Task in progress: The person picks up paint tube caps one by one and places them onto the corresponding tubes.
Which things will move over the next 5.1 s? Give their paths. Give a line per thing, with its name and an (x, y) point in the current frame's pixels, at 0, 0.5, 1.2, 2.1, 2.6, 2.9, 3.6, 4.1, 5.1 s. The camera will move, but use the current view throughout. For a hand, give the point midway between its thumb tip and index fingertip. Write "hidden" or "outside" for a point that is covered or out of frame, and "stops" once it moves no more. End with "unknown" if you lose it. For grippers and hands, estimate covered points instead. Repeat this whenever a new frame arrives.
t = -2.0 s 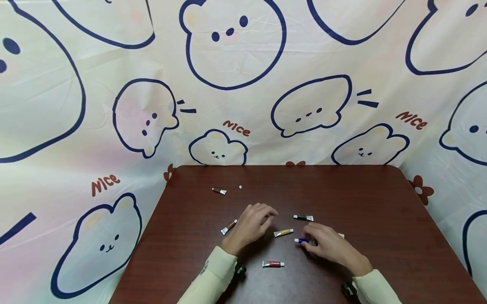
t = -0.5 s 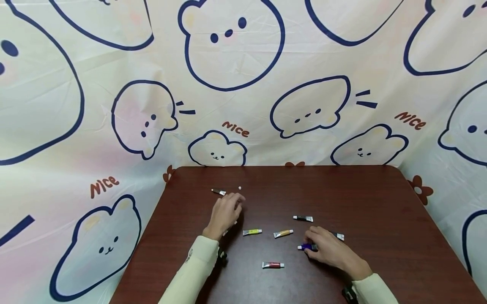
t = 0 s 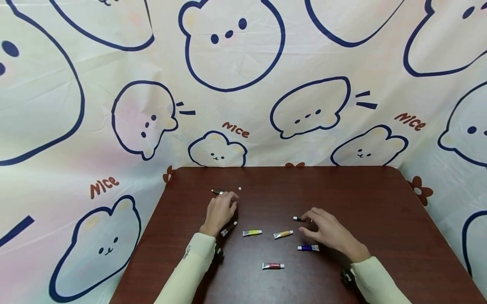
left hand: (232, 200) (228, 197) (223, 193) (221, 192) (222, 192) (221, 194) stops
right hand: (296, 227) (276, 212) (264, 202) (249, 197) (246, 197) (242, 196) (238, 194) stops

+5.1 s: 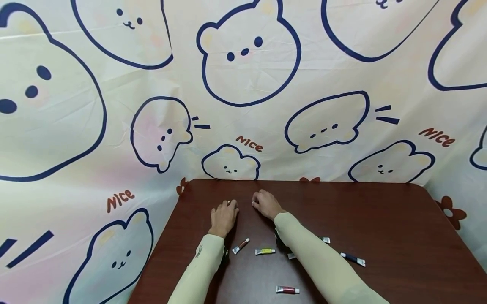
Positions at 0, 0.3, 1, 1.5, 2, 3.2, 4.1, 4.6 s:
dark brown paint tube: hidden hidden (237, 205) (239, 205) (242, 206) (259, 216) (276, 225) (284, 229)
small white tube cap: hidden hidden (275, 201) (284, 202) (293, 203) (306, 217) (302, 230) (297, 234)
left hand: (232, 209) (231, 209) (232, 207) (234, 206) (237, 206) (254, 218) (271, 225) (280, 230)
right hand: (248, 205) (252, 204) (268, 202) (277, 203) (286, 204) (300, 219) (296, 232) (290, 236)

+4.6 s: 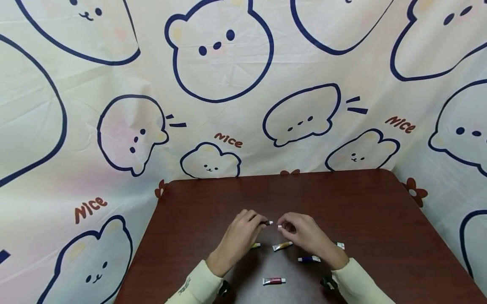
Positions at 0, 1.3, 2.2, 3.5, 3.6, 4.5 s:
dark brown paint tube: (266, 223) (269, 229) (272, 229) (278, 227) (278, 226) (264, 221)
small white tube cap: (279, 226) (274, 228) (278, 229) hidden hidden (269, 219)
left hand: (262, 224) (267, 230) (268, 230) (274, 228) (274, 227) (259, 222)
right hand: (273, 229) (269, 227) (272, 229) (277, 226) (278, 226) (307, 219)

